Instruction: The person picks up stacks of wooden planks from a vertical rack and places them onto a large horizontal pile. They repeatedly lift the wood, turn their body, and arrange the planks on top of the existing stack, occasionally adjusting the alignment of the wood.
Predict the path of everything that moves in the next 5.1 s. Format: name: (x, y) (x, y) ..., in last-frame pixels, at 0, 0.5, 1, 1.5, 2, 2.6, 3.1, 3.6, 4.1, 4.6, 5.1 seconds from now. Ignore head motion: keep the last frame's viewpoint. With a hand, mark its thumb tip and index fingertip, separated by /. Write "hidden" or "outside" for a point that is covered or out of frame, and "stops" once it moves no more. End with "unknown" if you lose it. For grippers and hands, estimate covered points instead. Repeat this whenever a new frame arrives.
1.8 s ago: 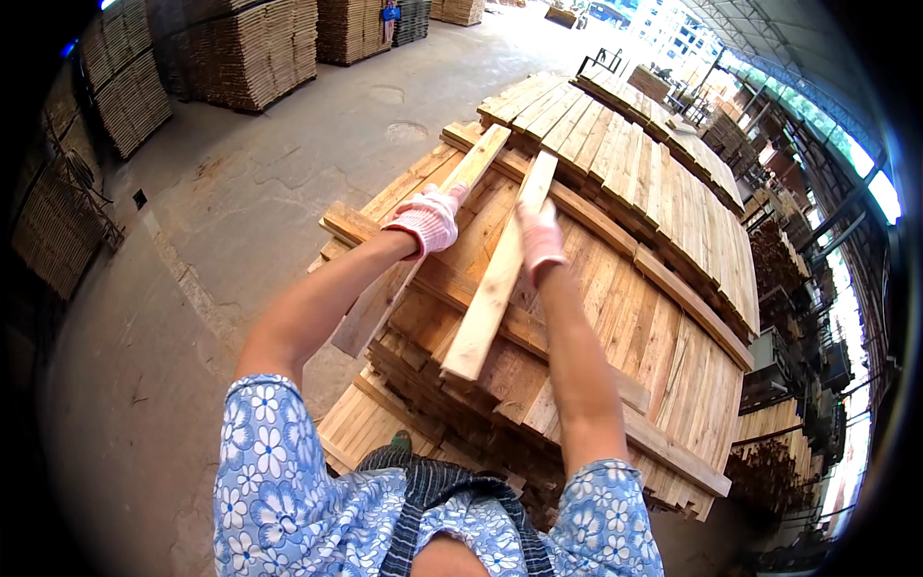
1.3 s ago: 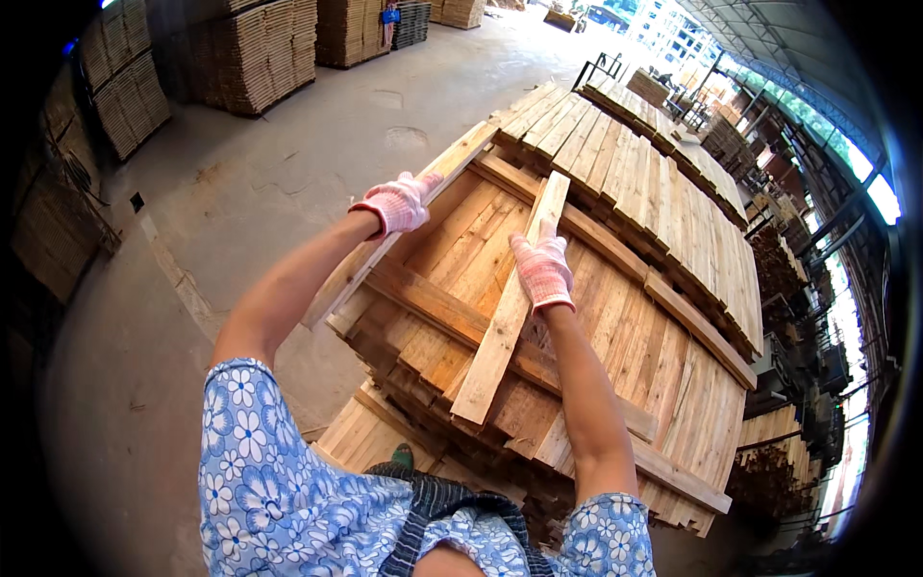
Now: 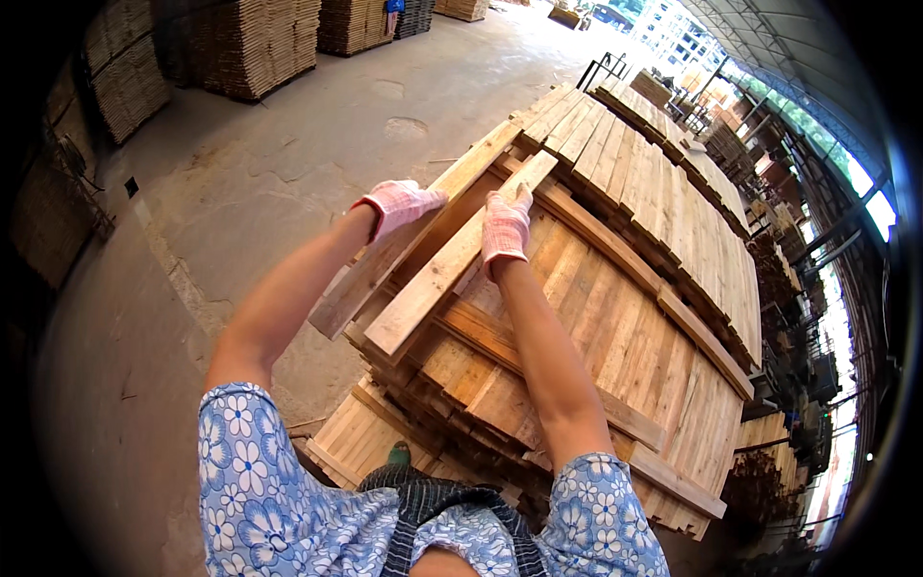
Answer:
pale wooden plank: (461, 248) (457, 250) (453, 250) (457, 254) (454, 244) (456, 231) (454, 228) (429, 220) (378, 190) (378, 190) hidden
left hand: (440, 209)/(417, 198) (425, 218)/(413, 190) (440, 227)/(433, 189) (433, 231)/(433, 196) (448, 203)/(427, 186) (467, 210)/(432, 184) (465, 209)/(433, 178) (451, 208)/(420, 176) (414, 195)/(410, 154) (535, 439)/(556, 431) (512, 522)/(516, 518)
right hand: (492, 192)/(523, 183) (493, 193)/(523, 188) (494, 193)/(524, 186) (493, 196)/(524, 188) (484, 186)/(513, 175) (475, 176)/(512, 168) (482, 176)/(511, 170) (462, 174)/(497, 162) (513, 305)/(522, 270) (604, 432)/(625, 428) (499, 529)/(499, 529)

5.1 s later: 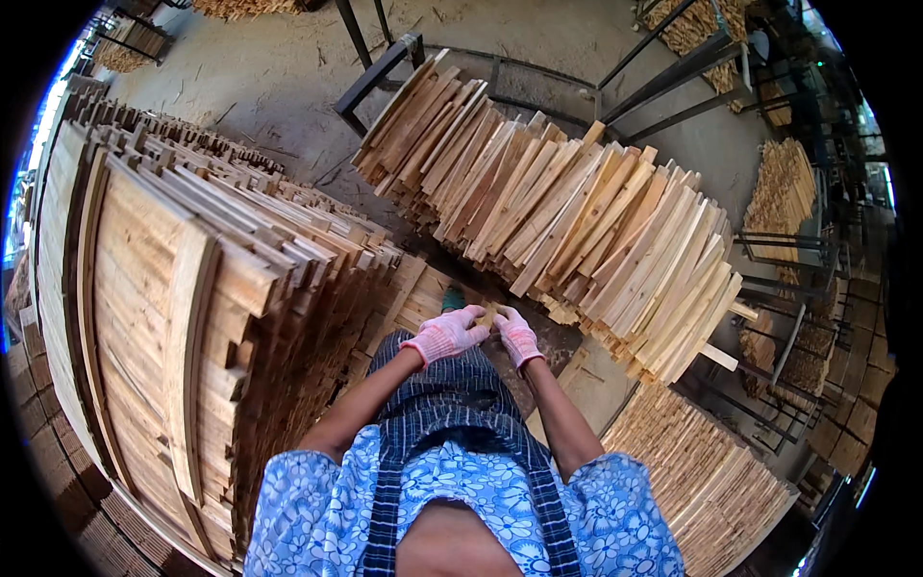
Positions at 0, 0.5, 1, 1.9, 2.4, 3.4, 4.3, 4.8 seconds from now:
bundle of wooden planks: hidden hidden (414, 143) (415, 140) (455, 149) (455, 222) (479, 211) outside
left hand: (486, 332)/(478, 311) (461, 248)/(454, 250) (368, 181)/(353, 196) (356, 181)/(358, 190) (446, 189)/(441, 192) (461, 259)/(451, 270) (481, 229)/(462, 230) (596, 81)/(470, 52)
right hand: (494, 316)/(493, 309) (465, 278)/(467, 274) (436, 203)/(437, 201) (412, 163)/(432, 166) (472, 156)/(468, 163) (473, 242)/(468, 250) (494, 219)/(494, 205) (618, 23)/outside

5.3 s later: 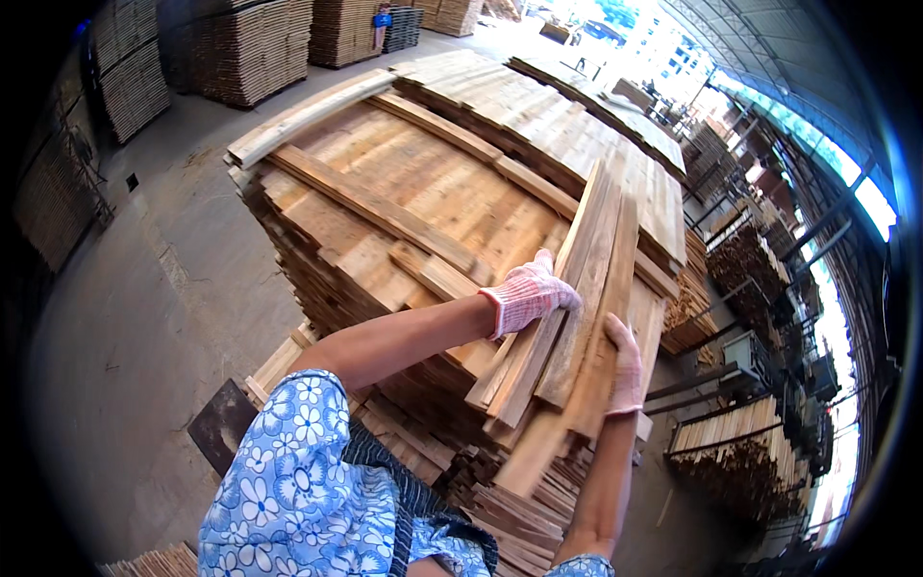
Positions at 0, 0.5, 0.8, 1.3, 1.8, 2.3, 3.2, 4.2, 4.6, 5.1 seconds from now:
bundle of wooden planks: (584, 303) (581, 325) (587, 333) (552, 291) (475, 240) (475, 240) (595, 365) (591, 366) (590, 333) (457, 241)
brown wooden plank: hidden (350, 157) (338, 165) (325, 151) (314, 138) stops
brown wooden plank: hidden (538, 276) (538, 276) (541, 280) (431, 208) (344, 167) (335, 150) stops
pair of wooden planks: hidden hidden hidden hidden hidden hidden (564, 338) (569, 350) (401, 192) (377, 157)
left hand: (574, 306)/(550, 275) (357, 181)/(368, 148) (344, 181)/(349, 152) (335, 164)/(347, 146) (339, 122)/(344, 107) (319, 128)/(313, 126) (427, 187)/(450, 157) (599, 321)/(599, 270) (440, 172)/(457, 144) (441, 142)/(457, 109)
right hand: (610, 321)/(607, 308) (614, 357)/(646, 327) (634, 352)/(658, 322) (531, 314)/(563, 281) (418, 197)/(453, 179) (336, 153)/(364, 142) (606, 330)/(648, 324) (616, 307)/(650, 297) (591, 264)/(624, 256) (479, 188)/(523, 185)

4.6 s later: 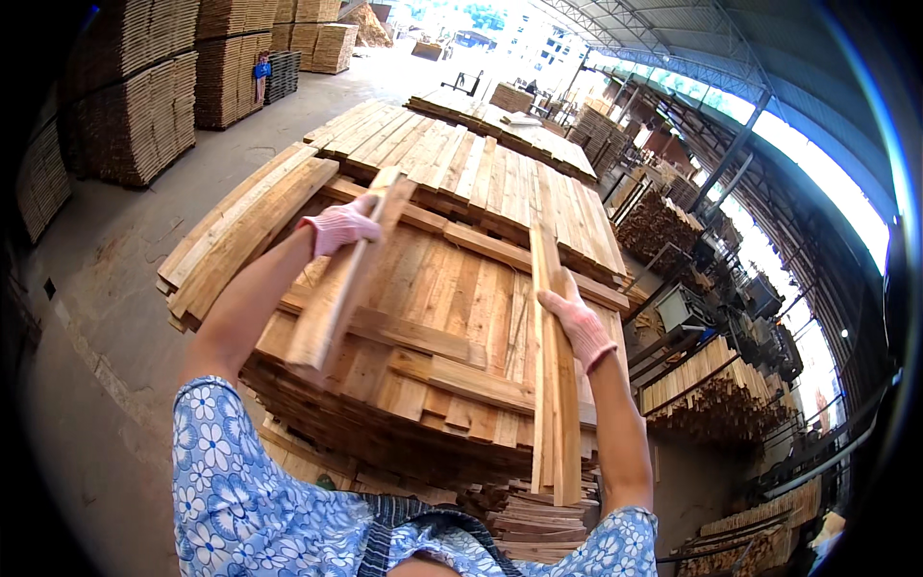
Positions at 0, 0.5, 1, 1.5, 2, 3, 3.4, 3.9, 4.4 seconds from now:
bundle of wooden planks: (555, 353) (410, 304) (471, 320) (479, 338) (381, 297) (306, 271) hidden hidden hidden
pair of wooden planks: (348, 271) (323, 246) (391, 296) (319, 269) (288, 256) (288, 256) hidden hidden hidden
left hand: (378, 243)/(385, 207) (376, 215)/(380, 175) (454, 243)/(444, 235) (348, 246)/(355, 220) (212, 221)/(203, 221) (204, 225)/(192, 204) (435, 459)/(467, 435) outside/(529, 573) outside
right hand: (537, 293)/(560, 273) (414, 245)/(451, 230) (476, 247)/(494, 237) (466, 274)/(491, 246) (377, 216)/(401, 207) (306, 225)/(325, 199) (562, 420)/(598, 402) outside outside

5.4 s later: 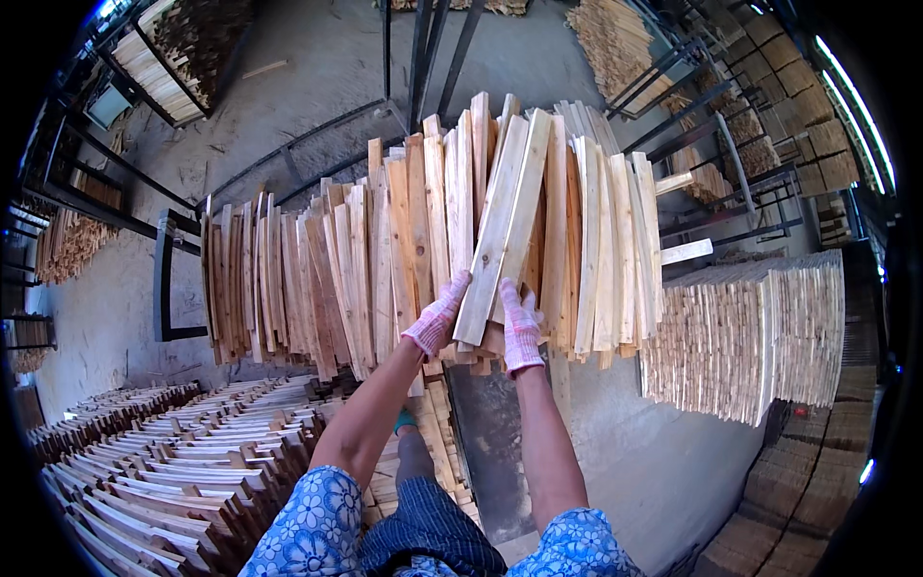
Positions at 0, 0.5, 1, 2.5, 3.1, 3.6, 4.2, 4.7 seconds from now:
bundle of pale wooden planks: (500, 231) (480, 326) (487, 357) hidden hidden hidden outside hidden
left hand: (460, 273)/(469, 290) (462, 378)/(438, 353) (508, 414)/(439, 364) unknown
right hand: (502, 283)/(522, 290) (506, 364)/(490, 358) (537, 356)/(501, 350) unknown

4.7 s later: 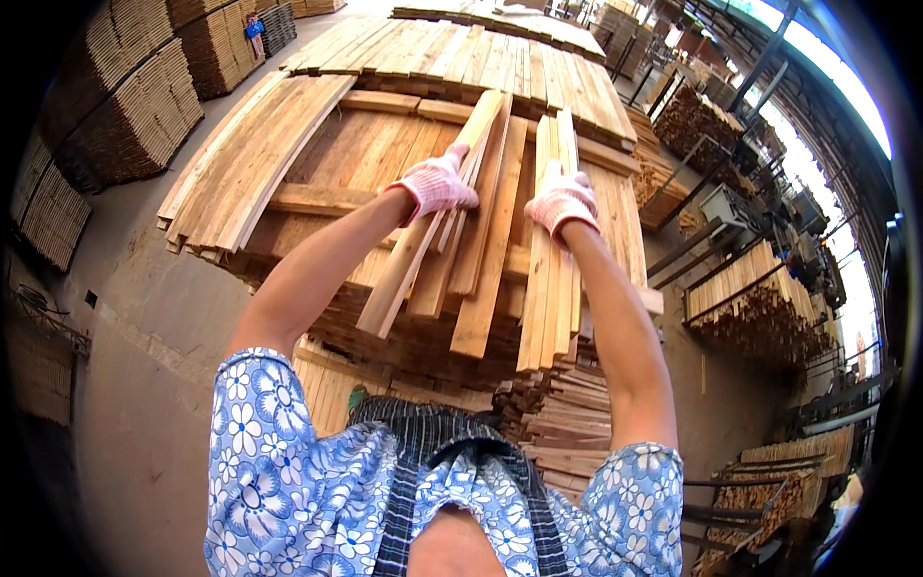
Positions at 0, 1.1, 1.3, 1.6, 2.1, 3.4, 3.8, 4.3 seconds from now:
bundle of pale wooden planks: (490, 228) (397, 180) (377, 184) (344, 186) hidden hidden hidden hidden
light wooden plank: (436, 209) (246, 173) (252, 186) (251, 178) (317, 175) (295, 180) (326, 180) (377, 190)
reddish wooden plank: (490, 238) (490, 238) (490, 238) (490, 238) (489, 192) (327, 164) (292, 144) (292, 144)
narrow wooden plank: hidden (561, 215) (561, 215) (561, 215) (561, 215) (561, 215) (561, 215) (577, 236)
left hand: (468, 201)/(457, 148) (266, 159)/(267, 139) (270, 161)/(269, 146) (270, 153)/(272, 137) (338, 167)/(340, 119) (314, 161)/(319, 132) (347, 136)/(346, 118) (414, 152)/(413, 135)
right hand: (539, 207)/(558, 172) (383, 132)/(393, 141) (367, 135)/(380, 142) (335, 133)/(365, 140) (488, 192)/(533, 161) (381, 163)/(409, 140) (448, 156)/(470, 130) (569, 225)/(585, 194)

